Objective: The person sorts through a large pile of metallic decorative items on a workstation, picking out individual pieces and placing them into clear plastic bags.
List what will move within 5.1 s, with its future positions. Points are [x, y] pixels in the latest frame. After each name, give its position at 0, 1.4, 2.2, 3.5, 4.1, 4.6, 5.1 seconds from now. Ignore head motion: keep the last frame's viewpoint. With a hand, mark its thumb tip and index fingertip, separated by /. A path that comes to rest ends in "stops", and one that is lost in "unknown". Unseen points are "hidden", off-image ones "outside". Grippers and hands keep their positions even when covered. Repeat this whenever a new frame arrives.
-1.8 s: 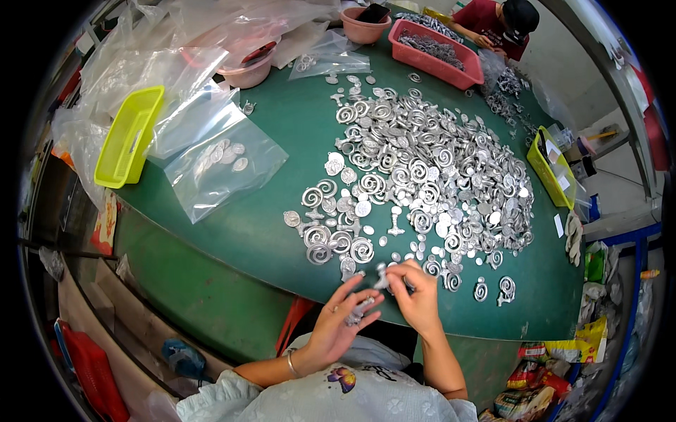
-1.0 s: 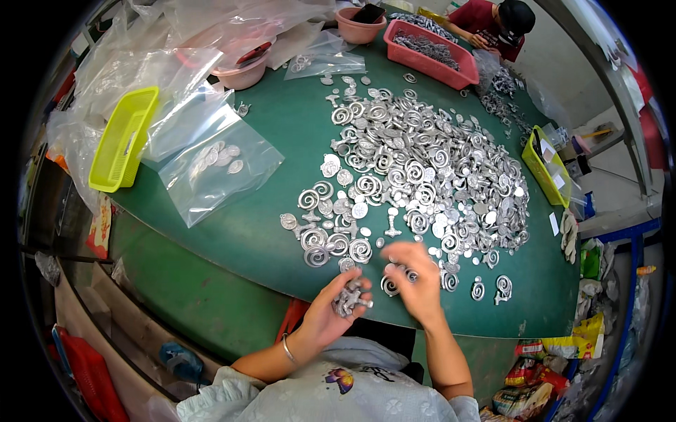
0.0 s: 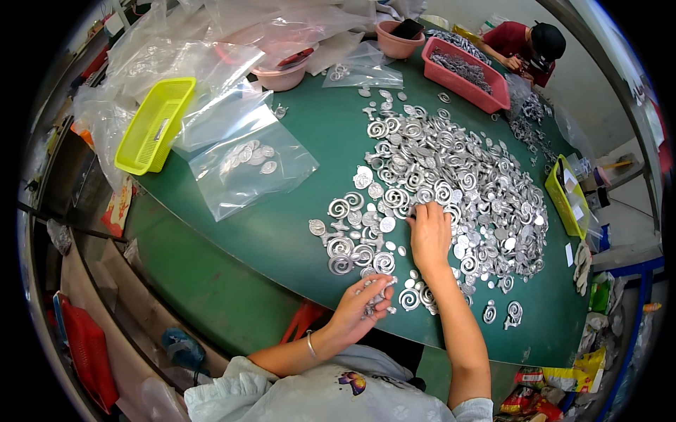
clear plastic zip bag: hidden hidden hidden hidden hidden outside [366, 219]
handful of small silver metal pieces: [375, 296] [441, 279] [448, 281] [581, 167] [567, 18] [592, 41] [492, 272]
left hand: [382, 285]/[388, 278] [446, 306]/[457, 285] [556, 129]/[571, 108] unknown
right hand: [408, 222]/[416, 214] [444, 271]/[436, 257] [462, 263]/[457, 261] [604, 145]/[593, 133] [584, 11]/[583, 16] unknown

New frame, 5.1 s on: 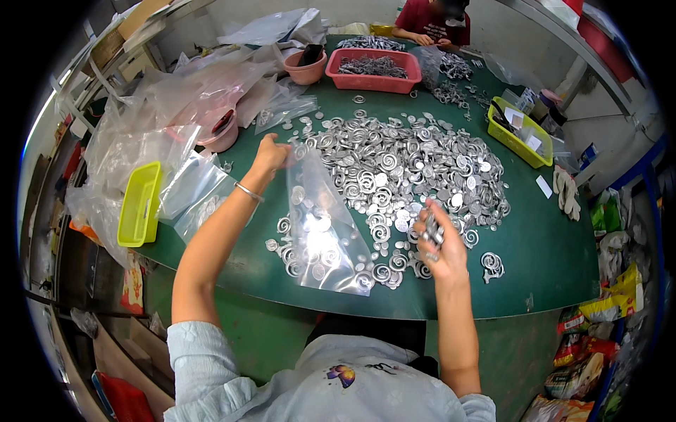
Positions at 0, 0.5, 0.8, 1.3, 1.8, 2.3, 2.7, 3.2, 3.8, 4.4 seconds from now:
clear plastic zip bag: [322, 227] [326, 220] [322, 211] [320, 223] [389, 250] [433, 253] [530, 249] [560, 242] [543, 259] [543, 259]
handful of small silver metal pieces: [432, 232] [422, 290] [408, 297] [384, 300] [389, 270] [411, 246] [497, 214] [553, 204] [535, 221] [535, 221]
left hand: [289, 146]/[279, 134] [322, 289]/[333, 269] [322, 271]/[328, 261] [357, 277]/[353, 270] [400, 315]/[409, 311] [445, 332]/[452, 325] [500, 325]/[506, 321] [555, 296]/[560, 291] [457, 305]/[468, 294] [472, 333]/[486, 329]
right hand: [435, 205]/[426, 202] [423, 268]/[415, 265] [407, 274]/[397, 272] [380, 279]/[362, 274] [391, 265]/[379, 264] [435, 239]/[414, 221] [518, 215]/[506, 204] [565, 198]/[566, 197] [543, 273]/[546, 259] [460, 389]/[461, 386]

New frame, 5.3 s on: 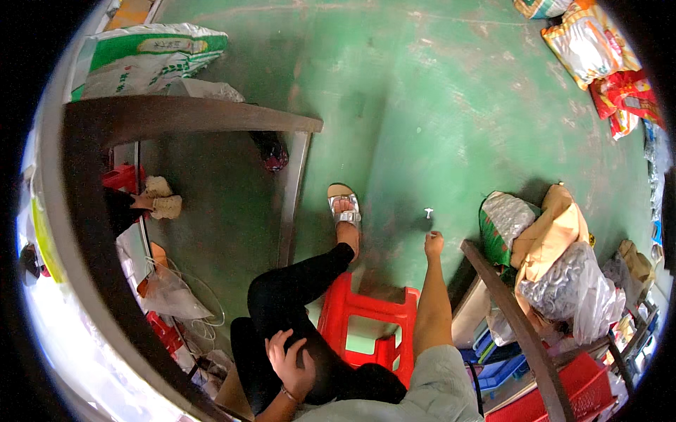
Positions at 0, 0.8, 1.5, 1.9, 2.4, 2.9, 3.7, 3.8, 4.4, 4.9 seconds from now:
clear plastic zip bag: [109, 365] [109, 365] [109, 365] [109, 365] [108, 362] [87, 352] [108, 358] stops
small T-shaped metal piece: [429, 212] [429, 214] outside [165, 383] hidden hidden hidden hidden hidden hidden
left hand: [305, 353]/[305, 341] [331, 358]/[329, 348] [302, 326]/[293, 314] [294, 346]/[286, 334] outside/[263, 414] outside outside outside outside/[212, 417] outside/[208, 420]
right hand: [426, 234]/[430, 232] [420, 218]/[423, 224] [241, 384]/[241, 389] [171, 367]/[172, 368] [169, 357]/[143, 331] [72, 345]/[69, 310] [176, 388]/[173, 387] [183, 400]/[180, 401] [167, 387]/[163, 386] [172, 392]/[169, 390]

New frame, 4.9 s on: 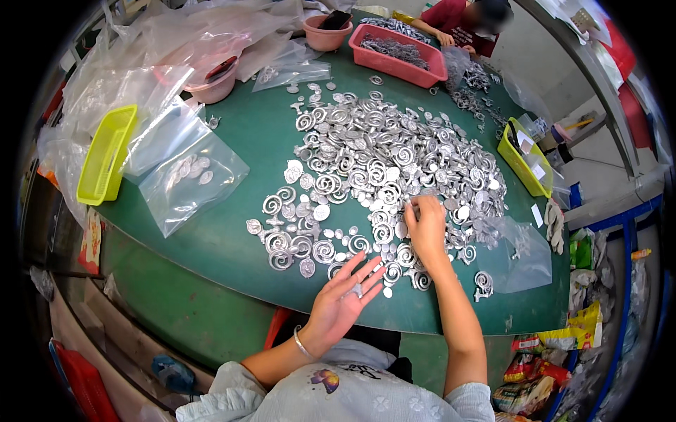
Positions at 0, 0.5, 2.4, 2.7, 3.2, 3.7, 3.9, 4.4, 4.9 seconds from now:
handful of small silver metal pieces: [356, 290] [348, 292] [365, 310] [357, 313] [375, 311] [378, 305] [380, 313] stops
left hand: [356, 275]/[364, 252] [354, 277]/[362, 260] [367, 309]/[380, 287] [361, 307]/[371, 287] [381, 304]/[390, 289] [376, 292]/[385, 279] [383, 300]/[392, 288] [390, 312]/[395, 287] [388, 312]/[397, 293]
right hand: [405, 210]/[411, 209] [371, 195]/[374, 190] [370, 292]/[374, 259] [431, 260]/[430, 245] [409, 263]/[416, 258] [397, 286]/[401, 278] [435, 245]/[447, 231] [456, 188]/[472, 173] [455, 152]/[469, 148]

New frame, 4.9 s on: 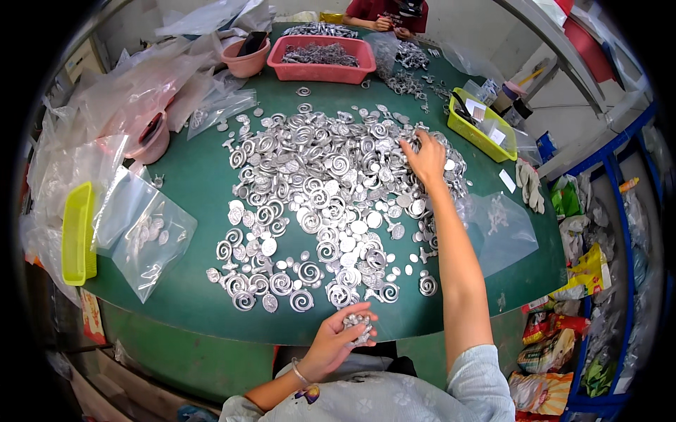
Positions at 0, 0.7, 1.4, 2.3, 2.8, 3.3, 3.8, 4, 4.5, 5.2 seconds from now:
handful of small silver metal pieces: [358, 329] [363, 327] [358, 341] [361, 332] [361, 342] [359, 330] [366, 319] [382, 315] [440, 271] [502, 228]
left hand: [362, 326]/[368, 305] [369, 327]/[381, 311] [355, 331]/[371, 322] [350, 319]/[368, 307] [359, 327]/[372, 315] [355, 320]/[370, 304] [355, 308]/[369, 293] [386, 324]/[381, 294] [374, 331]/[371, 304] [361, 325]/[370, 306]
right hand: [400, 143]/[416, 133] [385, 189]/[395, 180] [364, 297]/[358, 286] [378, 303]/[375, 292] [395, 287]/[396, 283] [398, 265]/[397, 255] [386, 308]/[387, 281] [403, 295]/[386, 273] [446, 254]/[440, 242] [404, 265]/[405, 247]

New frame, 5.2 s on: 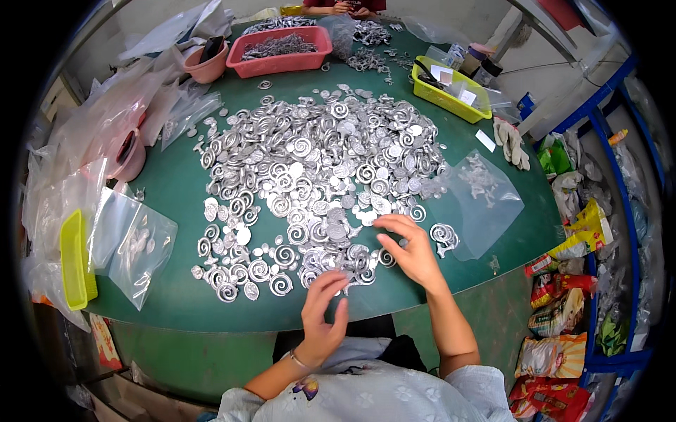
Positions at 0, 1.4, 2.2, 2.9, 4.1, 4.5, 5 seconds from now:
left hand: [343, 302]/[347, 282] [326, 245]/[328, 221] [356, 280]/[357, 255] [334, 281]/[339, 255] [329, 231]/[338, 220] [292, 254]/[300, 233] [340, 273]/[343, 238]
right hand: [381, 236]/[379, 218] [395, 237]/[377, 240] [399, 241]/[391, 237] [400, 209]/[410, 182] [363, 237]/[362, 217] [358, 268]/[351, 252] [354, 285]/[344, 239]

